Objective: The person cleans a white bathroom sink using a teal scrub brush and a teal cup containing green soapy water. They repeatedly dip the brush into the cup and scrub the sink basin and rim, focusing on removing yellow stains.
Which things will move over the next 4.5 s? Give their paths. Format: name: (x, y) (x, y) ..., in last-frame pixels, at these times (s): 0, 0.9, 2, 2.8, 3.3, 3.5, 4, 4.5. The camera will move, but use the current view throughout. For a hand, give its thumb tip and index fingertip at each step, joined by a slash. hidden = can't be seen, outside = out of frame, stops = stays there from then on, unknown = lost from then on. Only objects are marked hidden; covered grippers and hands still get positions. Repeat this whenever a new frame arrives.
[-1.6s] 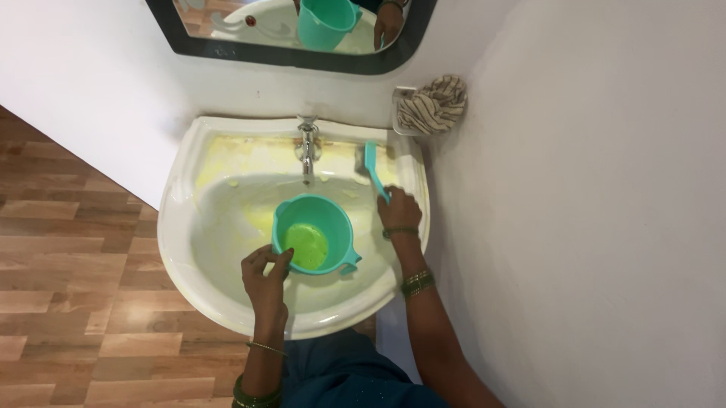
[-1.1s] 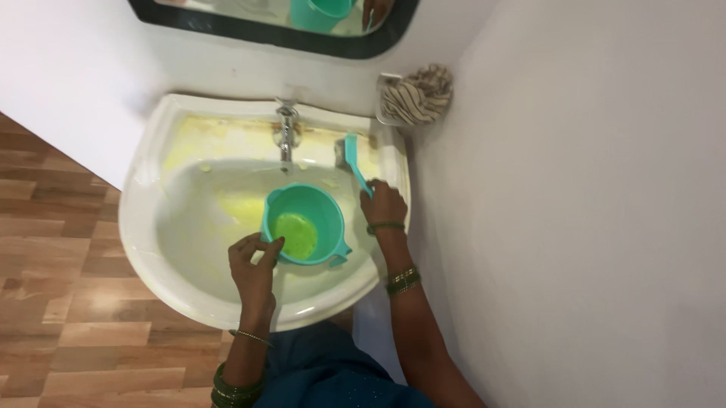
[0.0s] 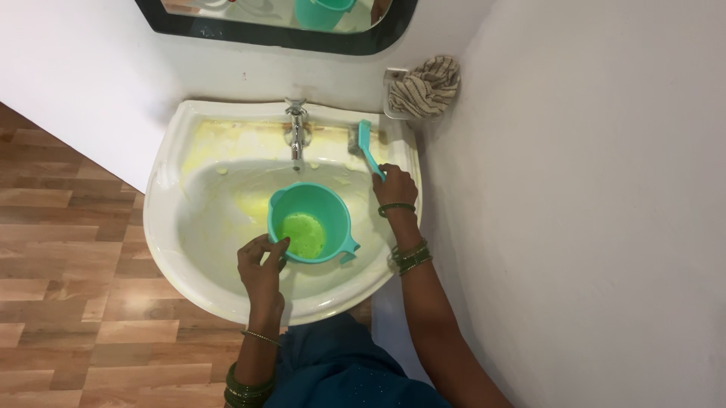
teal plastic cup: (310, 222) (312, 226) (322, 226) (297, 227) (283, 234) (281, 230) (290, 225) (274, 219)
teal scrub brush: (369, 153) (366, 155) (386, 146) (369, 149) (351, 135) (326, 135) (330, 130) (324, 132)
left hand: (286, 242)/(277, 249) (289, 245)/(283, 254) (298, 244)/(293, 255) (275, 246)/(269, 254) (258, 252)/(250, 260) (258, 250)/(255, 261) (268, 243)/(262, 251) (252, 240)/(246, 248)
right hand: (375, 175)/(380, 167) (373, 180)/(378, 174) (398, 171)/(397, 166) (391, 169)/(391, 159) (369, 132)/(370, 133) (347, 139)/(343, 134) (356, 135)/(352, 129) (341, 134)/(350, 128)

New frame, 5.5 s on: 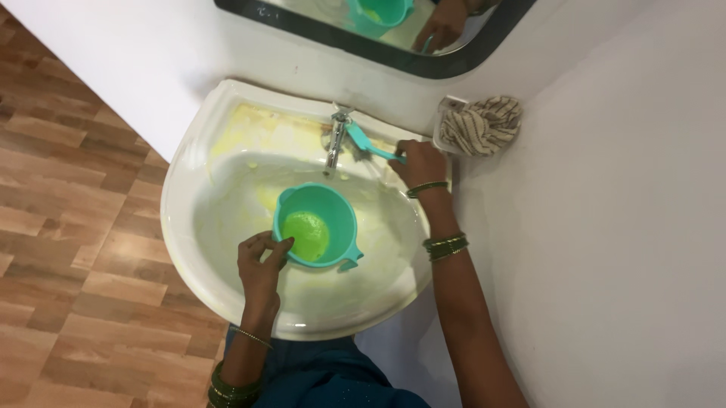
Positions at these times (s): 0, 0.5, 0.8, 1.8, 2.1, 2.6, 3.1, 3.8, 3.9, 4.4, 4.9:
teal plastic cup: (315, 224) (310, 226) (309, 229) (299, 235) (301, 237) (303, 233) (304, 236) (310, 228) (312, 232) stops
teal scrub brush: (373, 148) (389, 157) (380, 155) (376, 160) (370, 153) (372, 151) (371, 159) (369, 147) (371, 157) (369, 166) (369, 163)
left hand: (291, 242)/(280, 248) (284, 244)/(272, 248) (284, 247)/(266, 245) (275, 254)/(269, 265) (278, 256)/(272, 266) (277, 254)/(273, 263) (278, 255)/(273, 266) (285, 247)/(279, 255) stops
right hand: (391, 163)/(398, 157) (414, 173)/(419, 162) (400, 179)/(405, 169) (392, 176)/(398, 173) (383, 171)/(388, 172) (384, 171)/(392, 174) (383, 182)/(388, 182) (380, 168)/(387, 164) (381, 179)/(387, 178) (379, 191)/(386, 188) (380, 186)/(388, 184)

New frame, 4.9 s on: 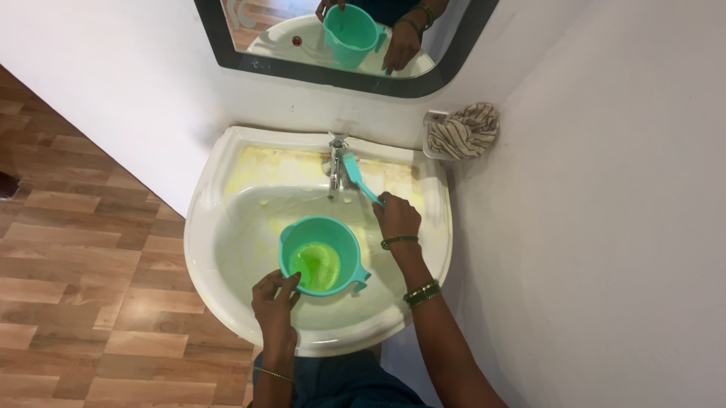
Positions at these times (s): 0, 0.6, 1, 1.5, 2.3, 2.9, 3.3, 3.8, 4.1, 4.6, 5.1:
teal plastic cup: (320, 256) (318, 256) (317, 253) (318, 255) (323, 253) (321, 256) (311, 257) (292, 258) (277, 262) (289, 253) (306, 257)
teal scrub brush: (361, 184) (363, 170) (368, 178) (366, 175) (396, 187) (396, 179) (392, 181) (386, 210) (342, 207) (384, 209) (354, 193)
left hand: (296, 275)/(291, 282) (295, 279)/(289, 285) (295, 276)/(290, 284) (294, 276)/(288, 283) (300, 275)/(295, 285) (298, 279)/(294, 289) (290, 281)/(285, 291) (270, 285)/(265, 292) (259, 289)/(256, 302) (269, 278)/(257, 282) (284, 278)/(277, 289)
right hand: (374, 204)/(381, 200) (377, 191)/(384, 189) (380, 200)/(386, 197) (377, 196)/(385, 193) (407, 210)/(414, 209) (406, 198)/(414, 195) (401, 204)/(404, 196) (403, 239)/(401, 221) (365, 231)/(360, 215) (406, 232)/(405, 218) (366, 221)/(366, 205)

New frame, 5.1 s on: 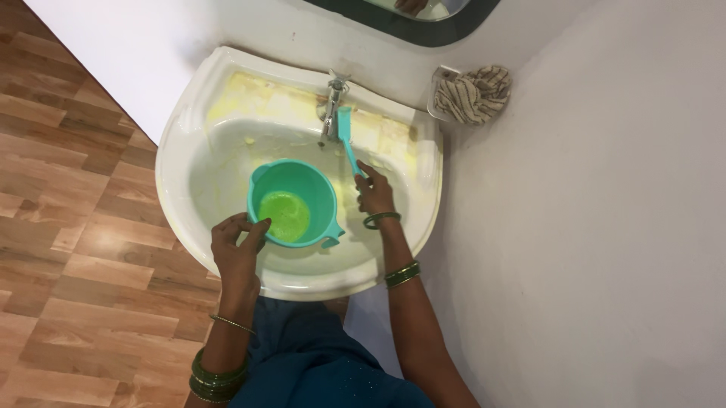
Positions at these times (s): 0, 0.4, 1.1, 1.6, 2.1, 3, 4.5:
teal plastic cup: (293, 203) (285, 201) (287, 204) (286, 206) (299, 206) (271, 208) (269, 206)
teal scrub brush: (348, 147) (347, 145) (346, 159) (358, 155) (371, 155) (320, 142) (307, 121)
left hand: (267, 221)/(259, 232) (260, 223)/(254, 235) (263, 224)/(256, 234) (264, 227)/(255, 237) (275, 226)/(267, 236) (250, 227)/(243, 237) (250, 228)/(240, 236)
right hand: (357, 178)/(359, 162) (348, 165)/(349, 155) (349, 180)/(349, 169) (363, 176)/(363, 166) (370, 177)/(372, 167) (333, 185)/(334, 158) (321, 163)/(317, 140)

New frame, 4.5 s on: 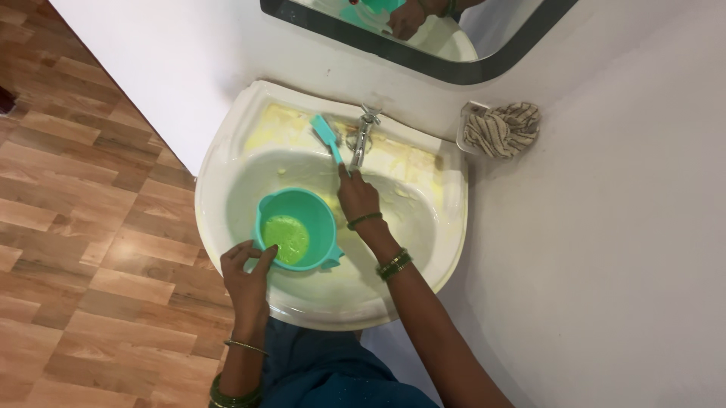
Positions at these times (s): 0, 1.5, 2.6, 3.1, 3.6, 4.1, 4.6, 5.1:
teal plastic cup: (296, 229) (285, 208) (243, 188) (220, 168) (228, 180) (225, 240) (250, 246) (245, 253)
teal scrub brush: (334, 146) (283, 222) (325, 152) (338, 164) (339, 160) (271, 168) (322, 143) (273, 150)
left hand: (278, 250)/(268, 258) (259, 218)/(249, 220) (208, 198)/(199, 186) (186, 181)/(180, 189) (201, 206)/(196, 218) (199, 274)/(197, 286) (225, 281)/(223, 291) (221, 286)/(222, 298)
right hand: (345, 186)/(343, 164) (300, 261)/(303, 242) (325, 185)/(333, 172) (331, 201)/(340, 188) (343, 195)/(346, 180) (290, 205)/(288, 190) (337, 172)/(337, 157) (300, 177)/(297, 167)

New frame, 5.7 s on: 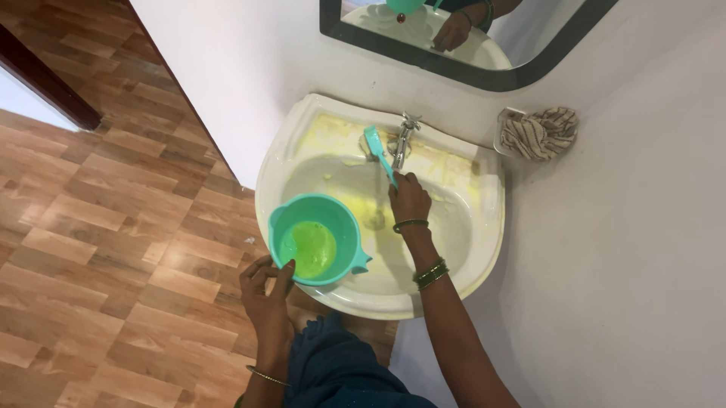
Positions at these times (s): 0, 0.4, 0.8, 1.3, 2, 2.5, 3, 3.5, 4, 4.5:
teal plastic cup: (314, 239) (315, 241) (307, 228) (314, 224) (330, 218) (338, 218) (305, 151) (291, 122) (286, 105) (282, 104)
teal scrub brush: (382, 159) (332, 137) (337, 166) (361, 173) (403, 189) (363, 176) (375, 179) (397, 212) (310, 195) (308, 186)
left hand: (292, 265)/(291, 276) (292, 264)/(291, 273) (288, 254)/(285, 264) (292, 249)/(288, 257) (308, 242)/(305, 252) (314, 238)/(307, 247) (278, 173)/(270, 179) (260, 133)/(251, 132) (254, 115)/(245, 120) (251, 111)/(246, 119)
right hand: (390, 186)/(393, 173) (349, 160)/(350, 147) (357, 197)/(357, 183) (372, 201)/(375, 189) (420, 221)/(421, 206) (385, 203)/(386, 189) (394, 202)/(393, 188) (409, 233)/(411, 225) (300, 216)/(307, 218) (304, 190)/(305, 189)

